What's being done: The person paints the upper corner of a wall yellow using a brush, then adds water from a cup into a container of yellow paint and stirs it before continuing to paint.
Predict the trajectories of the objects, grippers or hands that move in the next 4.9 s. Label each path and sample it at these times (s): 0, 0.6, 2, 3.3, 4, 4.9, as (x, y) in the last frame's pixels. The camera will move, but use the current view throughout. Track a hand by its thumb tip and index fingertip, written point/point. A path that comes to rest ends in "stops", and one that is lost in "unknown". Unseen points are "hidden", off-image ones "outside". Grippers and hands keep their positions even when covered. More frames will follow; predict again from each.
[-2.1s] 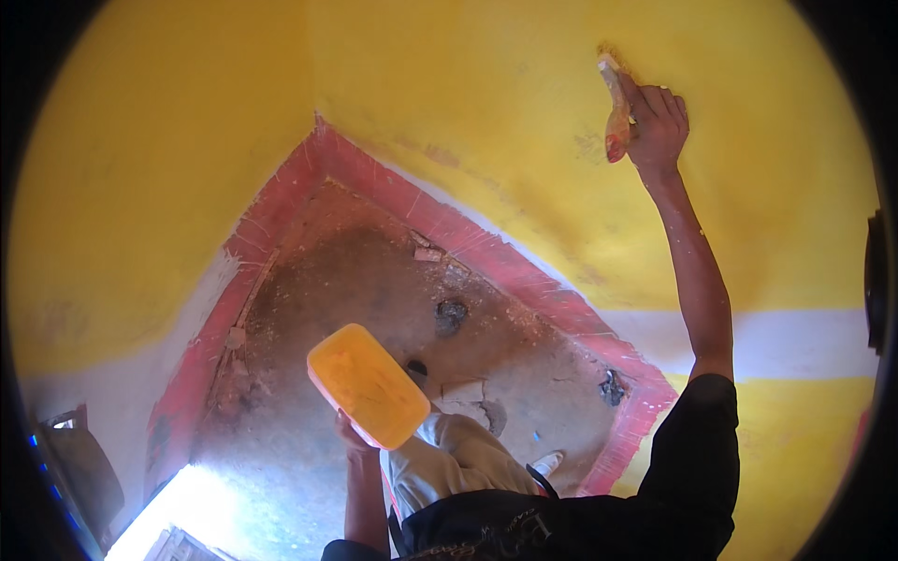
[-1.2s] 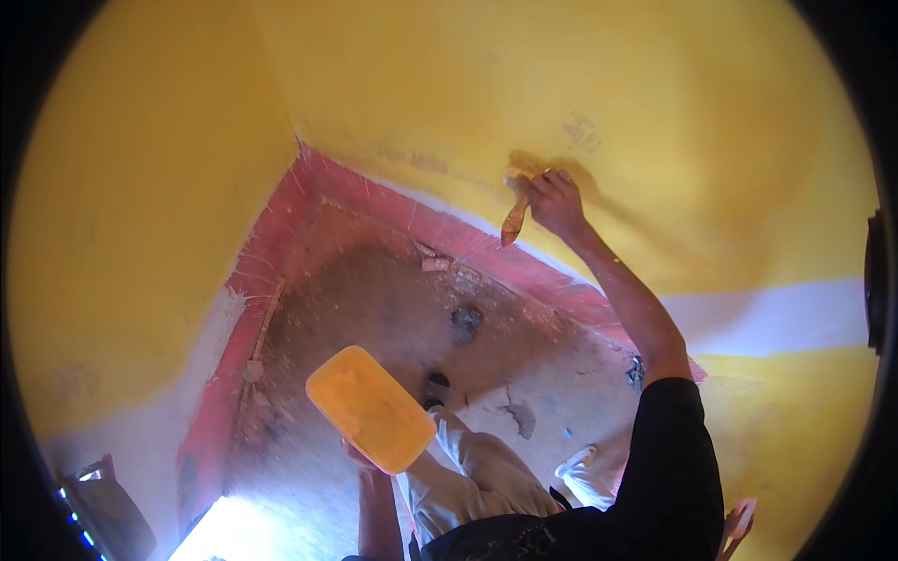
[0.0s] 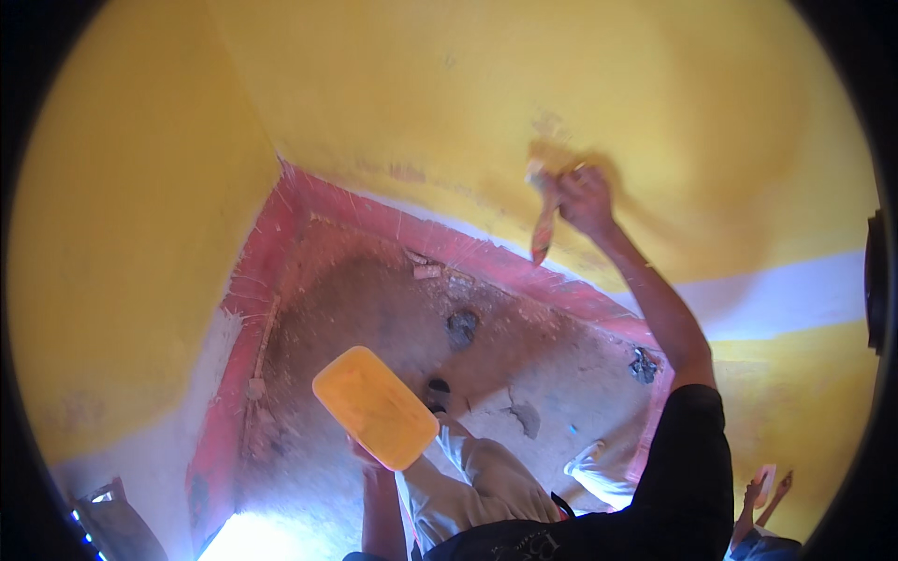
paintbrush with red-tipped handle: (544, 210) (570, 197) (468, 165) (539, 58) (479, 74) outside
right hand: (559, 197)/(545, 173) (582, 179)/(573, 154) (486, 148)/(463, 132) (555, 47)/(533, 12) (510, 51)/(470, 28) outside

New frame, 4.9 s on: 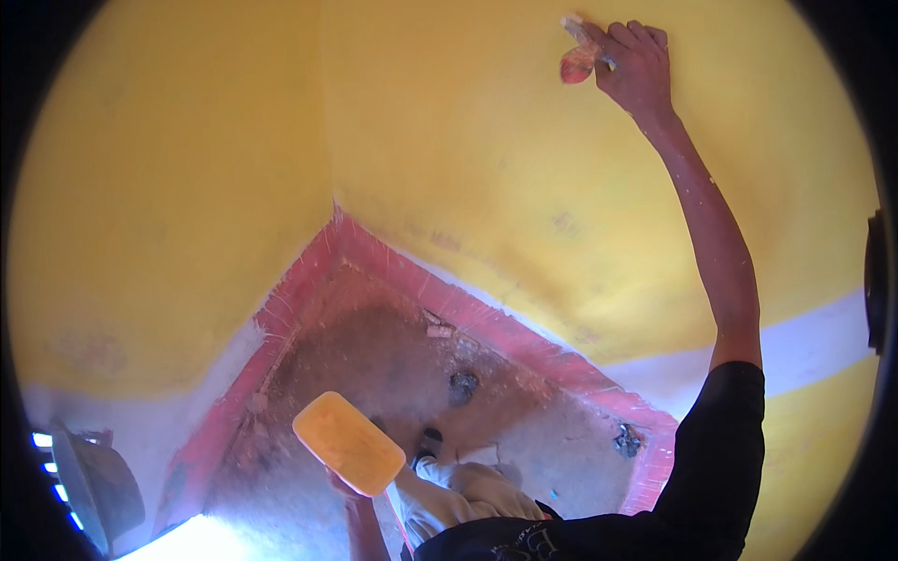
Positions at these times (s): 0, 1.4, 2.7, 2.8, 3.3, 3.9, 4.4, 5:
rectangular tub of yellow paint: (348, 443) (305, 405) (338, 445) (344, 449) (347, 451) (362, 451) (366, 461) (373, 456)
paintbrush with red-tipped handle: (581, 50) (512, 132) (534, 200) (529, 215) (581, 149) (596, 136) (560, 235) (590, 230)
left hand: (324, 460)/(339, 434) (268, 421)/(292, 386) (313, 475)/(324, 435) (315, 477)/(326, 436) (322, 482)/(330, 440) (338, 482)/(347, 445) (340, 489)/(351, 452) (348, 486)/(358, 444)
right hand: (598, 56)/(577, 27) (531, 123)/(515, 102) (553, 191)/(539, 178) (551, 208)/(536, 196) (583, 157)/(572, 131) (609, 146)/(597, 122) (578, 228)/(568, 212) (607, 217)/(595, 200)

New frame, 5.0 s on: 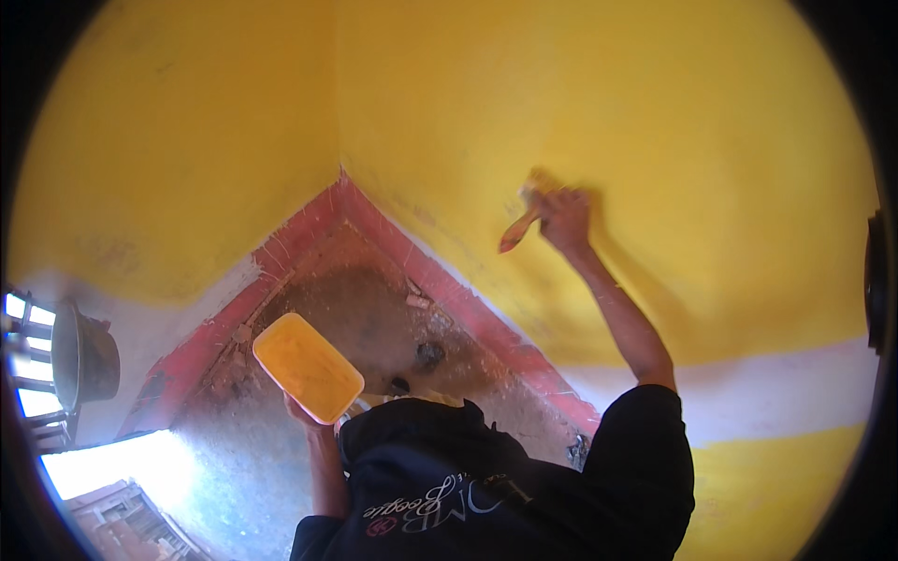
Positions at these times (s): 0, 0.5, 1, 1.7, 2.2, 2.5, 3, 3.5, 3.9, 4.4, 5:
rectangular tub of yellow paint: (309, 367) (290, 355) (276, 340) (262, 319) (256, 308) (247, 313) (254, 294) (256, 293) (247, 262) (240, 378) (167, 480)
paintbrush with red-tipped handle: (526, 217) (592, 90) (468, 196) (435, 189) (477, 91) (432, 168) (480, 34) outside (413, 95) (278, 349) (169, 458)
left hand: (283, 386)/(301, 356) (267, 379)/(283, 346) (253, 362)/(270, 333) (240, 343)/(259, 317) (233, 336)/(255, 308) (225, 337)/(246, 311) (235, 319)/(261, 294) (243, 316)/(259, 298) (245, 285)/(266, 265) (240, 401)/(255, 374) (189, 493)/(189, 466)
right hand: (546, 209)/(533, 192) (610, 103)/(604, 77) (487, 202)/(480, 190) (452, 194)/(447, 185) (521, 103)/(508, 78) (461, 175)/(451, 162) (528, 49)/(515, 25) (530, 11)/(544, 14) (451, 111)/(444, 96) (264, 365)/(268, 354) (198, 478)/(185, 455)

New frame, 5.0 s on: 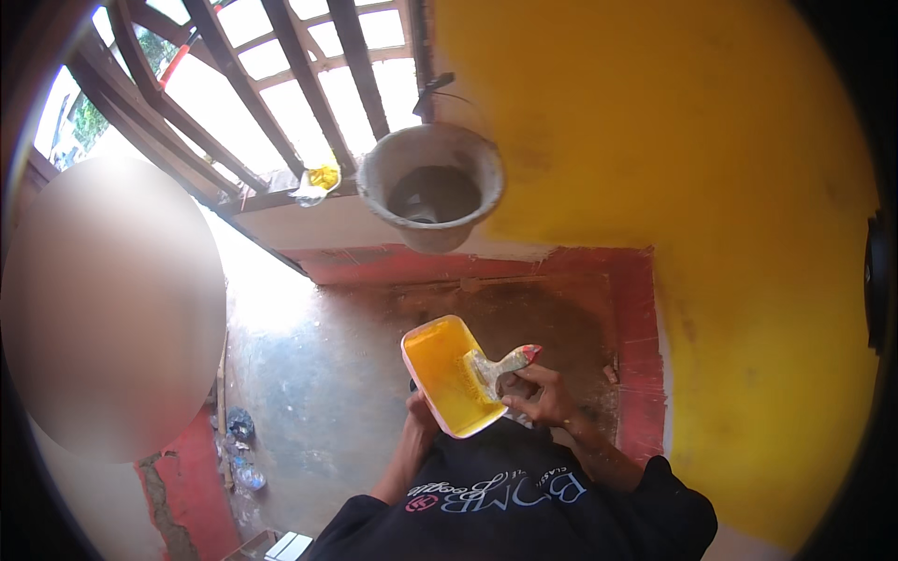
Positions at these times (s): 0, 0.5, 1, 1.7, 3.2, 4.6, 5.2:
rectangular tub of yellow paint: (452, 376) (295, 274) (274, 198) (284, 175) stops
paintbrush with red-tipped handle: (498, 367) (308, 258) (279, 188) (287, 167) stops
knotted plastic bag of yellow paint: (320, 180) (320, 180) (320, 180) (320, 180) (298, 153) (253, 218) (256, 228)
left hand: (426, 391)/(446, 370) (279, 294)/(300, 276) (251, 216)/(272, 214) (270, 199)/(286, 201) (262, 234)/(272, 216) (261, 177)/(268, 189) (265, 180)/(273, 189)
right hand: (507, 401)/(507, 374) (329, 299)/(329, 287) (289, 220)/(293, 211) (298, 197)/(306, 200) (316, 140)/(317, 146) (246, 208)/(253, 214) (256, 209)/(250, 217)

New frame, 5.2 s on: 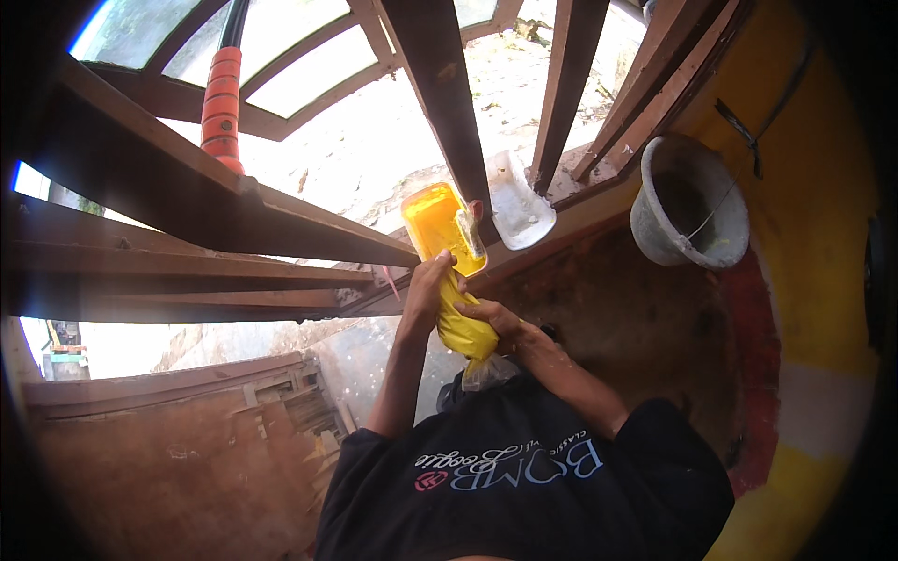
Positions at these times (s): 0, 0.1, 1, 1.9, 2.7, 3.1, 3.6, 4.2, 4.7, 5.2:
left hand: (444, 255)/(457, 262) (438, 256)/(454, 261) (440, 260)/(454, 265) (442, 267)/(458, 267) stops
right hand: (457, 300)/(439, 312) (462, 298)/(445, 313) (456, 301)/(446, 314) (469, 295)/(456, 329) (469, 301)/(458, 331) (468, 299)/(457, 327) (467, 297)/(459, 326) (467, 295)/(462, 322) (465, 297)/(461, 321) (461, 304)/(454, 316)

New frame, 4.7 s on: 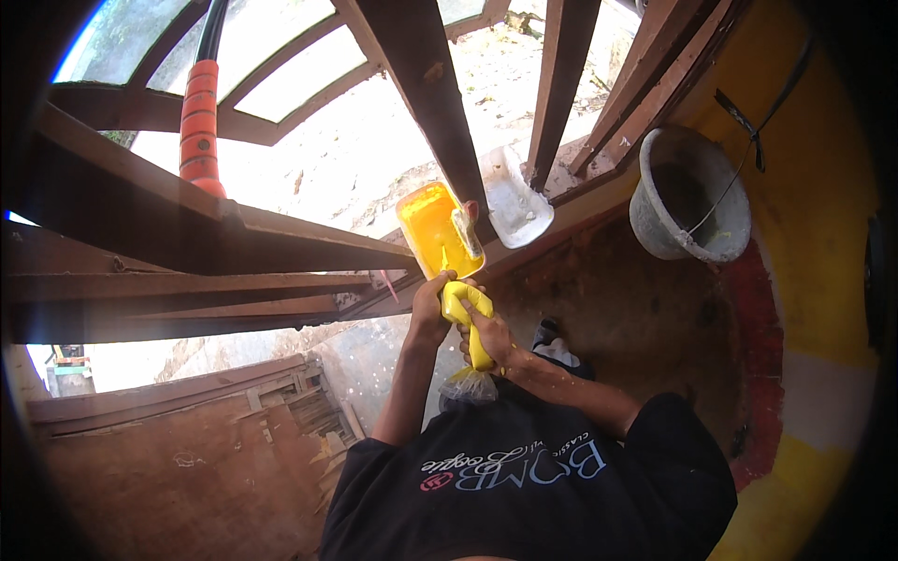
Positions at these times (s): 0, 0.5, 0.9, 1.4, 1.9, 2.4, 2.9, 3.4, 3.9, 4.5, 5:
rectangular tub of yellow paint: (439, 231) (439, 231) (439, 231) (439, 231) (439, 231) (439, 231) (439, 231) (439, 231) (439, 231) (451, 256) (492, 303)
paintbrush with red-tipped handle: (464, 227) (464, 227) (464, 227) (464, 227) (464, 227) (464, 227) (464, 227) (464, 227) (464, 227) (480, 253) (532, 305)
knotted plastic bag of yellow paint: (469, 320) (467, 318) (458, 322) (454, 320) (455, 317) (509, 309) (523, 200) (528, 217) (515, 208) stops
left hand: (442, 272)/(457, 274) (443, 270)/(458, 271) (435, 256)/(444, 268) (444, 247)/(446, 264) (440, 244)/(444, 265) (494, 256)/(484, 266) (516, 165)/(507, 180) (516, 188)/(506, 188) (516, 339)/(510, 329) (431, 300)/(445, 286) (471, 320)/(480, 292)
right hand: (464, 298)/(461, 322) (461, 305)/(454, 317) (447, 315)/(442, 320) (441, 318)/(439, 314) (439, 314)/(440, 312) (508, 315)/(512, 291) (515, 194)/(514, 192) (556, 227)/(555, 218) (497, 278)/(491, 274) (488, 290)/(482, 275) (527, 345)/(516, 330)

